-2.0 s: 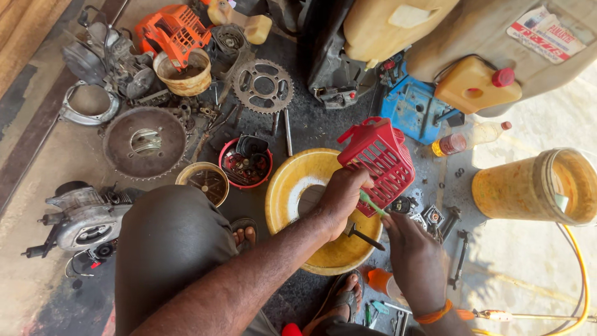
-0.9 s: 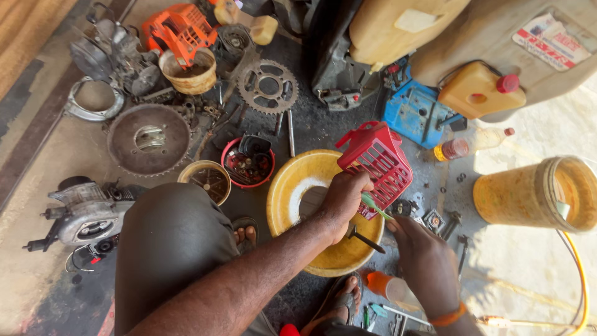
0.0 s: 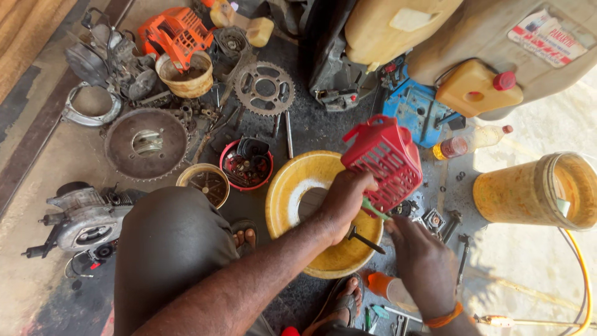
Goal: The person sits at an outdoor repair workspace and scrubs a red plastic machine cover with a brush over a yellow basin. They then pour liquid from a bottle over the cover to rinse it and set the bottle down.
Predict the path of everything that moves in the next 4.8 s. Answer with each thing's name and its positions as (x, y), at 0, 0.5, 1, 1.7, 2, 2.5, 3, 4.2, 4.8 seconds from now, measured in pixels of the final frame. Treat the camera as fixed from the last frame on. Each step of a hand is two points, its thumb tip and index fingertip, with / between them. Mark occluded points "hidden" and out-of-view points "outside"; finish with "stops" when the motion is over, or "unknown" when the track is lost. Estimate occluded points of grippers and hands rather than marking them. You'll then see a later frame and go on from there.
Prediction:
red plastic vented machine cover: (385, 162) (376, 154) (374, 152) (372, 158) (372, 156) (374, 162) (370, 168) (363, 179) (364, 178)
green toothbrush: (382, 215) (385, 216) (376, 212) (373, 215) (375, 213) (395, 208) (371, 219) (362, 226) (379, 209)
left hand: (373, 180)/(378, 184) (370, 175)/(379, 174) (365, 169)/(375, 168) (365, 172)/(372, 172) (365, 173)/(372, 169) (366, 177)/(376, 174) (362, 175)/(374, 174) (355, 178)/(363, 187) (355, 176)/(362, 185)
right hand: (392, 228)/(396, 222) (392, 229)/(396, 222) (391, 227)/(396, 221) (388, 229)/(395, 223) (389, 226)/(396, 220) (400, 223)/(408, 218) (386, 227)/(392, 220) (379, 231)/(383, 225) (383, 226)/(386, 220)

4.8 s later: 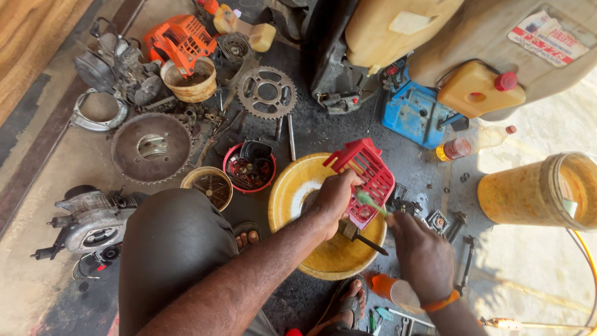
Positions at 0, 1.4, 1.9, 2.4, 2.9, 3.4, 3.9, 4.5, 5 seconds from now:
red plastic vented machine cover: (366, 179) (354, 178) (380, 175) (385, 177) (384, 180) (379, 184) (349, 186) (355, 195) (351, 196)
green toothbrush: (380, 209) (345, 242) (344, 253) stops
left hand: (357, 177)/(364, 186) (350, 183)/(358, 186) (366, 190)/(378, 186) (364, 193)/(380, 188) (363, 194)/(378, 191) (361, 187)/(376, 186) (343, 189)/(348, 189) (348, 171)/(348, 186) (340, 162)/(346, 187)
right hand: (385, 227)/(388, 221) (349, 250)/(348, 237) (359, 236)/(362, 225) (429, 248)/(430, 228) (457, 269)/(452, 246) (565, 275)/(554, 251) outside/(435, 324) (417, 300)/(403, 290) (451, 284)/(435, 276)

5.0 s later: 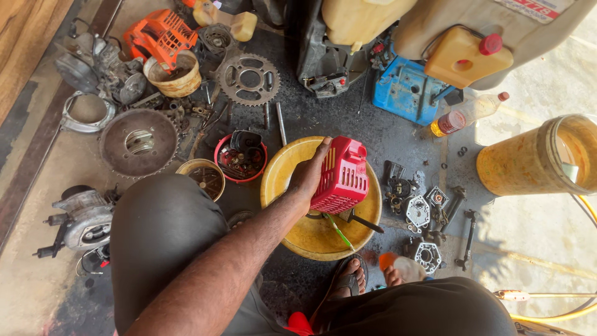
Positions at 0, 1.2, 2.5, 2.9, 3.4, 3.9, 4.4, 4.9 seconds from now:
red plastic vented machine cover: (340, 175) (355, 184) (350, 166) (359, 166) (374, 160) (368, 177) (361, 170) (364, 180)
blue-capped plastic bottle of orange liquid: (404, 268) (457, 140) (459, 143) (494, 135) (478, 126) (479, 141) (493, 139) (488, 141)
left hand: (326, 141)/(336, 168) (339, 149)/(346, 169) (325, 135)/(342, 155) (351, 143)/(353, 163) (365, 166)/(360, 154) (364, 156)/(363, 169) (357, 172)/(357, 160) (364, 159)/(367, 168)
right hand: (451, 256)/(435, 250) (458, 172)/(508, 129) (486, 170)/(526, 126) (537, 150)/(543, 125) (516, 152)/(545, 117) (513, 162)/(547, 125) (531, 157)/(563, 125) (522, 159)/(544, 131)

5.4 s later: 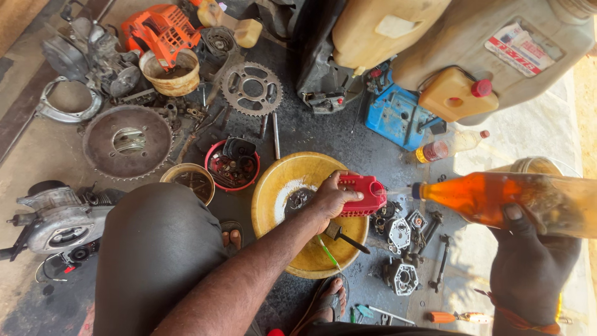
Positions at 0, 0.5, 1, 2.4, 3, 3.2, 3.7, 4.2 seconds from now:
red plastic vented machine cover: (360, 194) (348, 197) (351, 200) (364, 205) (369, 203) (367, 200) (366, 198) (361, 194)
left hand: (360, 198)/(356, 181) (347, 168)/(342, 175) (346, 183)/(349, 179) (361, 196)/(360, 198) (363, 197)/(362, 205) (365, 178)/(365, 200) (370, 189)/(361, 194) (363, 195)/(358, 189)
right hand: (510, 213)/(538, 182) (505, 212)/(534, 182) (519, 208)/(538, 176) (509, 218)/(545, 184) (521, 220)/(545, 195) (525, 222)/(548, 189) (531, 207)/(540, 184) (540, 221)/(558, 188)

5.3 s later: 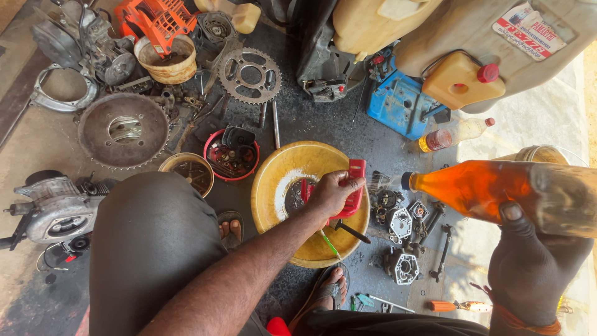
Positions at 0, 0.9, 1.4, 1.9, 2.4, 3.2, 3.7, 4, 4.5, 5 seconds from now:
red plastic vented machine cover: (349, 189) (356, 204) (348, 192) (365, 189) (364, 182) (360, 182) (363, 185) (363, 179) (371, 173) (372, 172)
blue-capped plastic bottle of orange liquid: (513, 193) (513, 195) (505, 192) (503, 188) (511, 192) (504, 194) (524, 189) (530, 187) (513, 196) (511, 194)
left hand: (362, 179)/(360, 184) (354, 164)/(353, 193) (354, 182)/(347, 184) (360, 195)/(358, 185) (360, 187)/(363, 179) (346, 166)/(345, 174) (352, 179)/(356, 179) (353, 185)/(358, 186) (359, 181)/(361, 184) (358, 182)/(355, 180)
right hand: (510, 209)/(545, 174) (506, 204)/(543, 168) (495, 200)/(530, 164) (492, 199)/(523, 167) (498, 200)/(534, 171) (495, 205)/(534, 173) (527, 196)/(556, 165) (545, 198)/(559, 172) (504, 204)/(531, 176) (497, 206)/(536, 171)

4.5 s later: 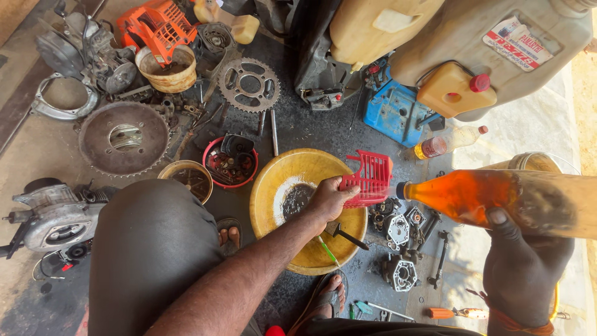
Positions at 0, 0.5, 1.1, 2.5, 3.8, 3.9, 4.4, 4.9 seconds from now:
red plastic vented machine cover: (368, 179) (369, 179) (360, 178) (351, 188) (357, 189) (360, 190) (380, 208) (390, 209)
blue-capped plastic bottle of orange liquid: (506, 201) (504, 199) (509, 194) (520, 201) (509, 199) (501, 193) (461, 197) (460, 193)
left hand: (357, 187)/(359, 191) (356, 189)/(352, 187) (358, 194)/(353, 185) (315, 173)/(318, 181) (325, 166)/(353, 177) (333, 158)/(366, 173) (356, 167)/(383, 189) (380, 184)/(366, 181)
right hand: (498, 209)/(523, 182) (492, 211)/(527, 177) (519, 201)/(535, 170) (515, 216)/(540, 186) (493, 209)/(527, 181) (502, 198)/(512, 177) (499, 189)/(455, 181) (491, 187)/(448, 177)

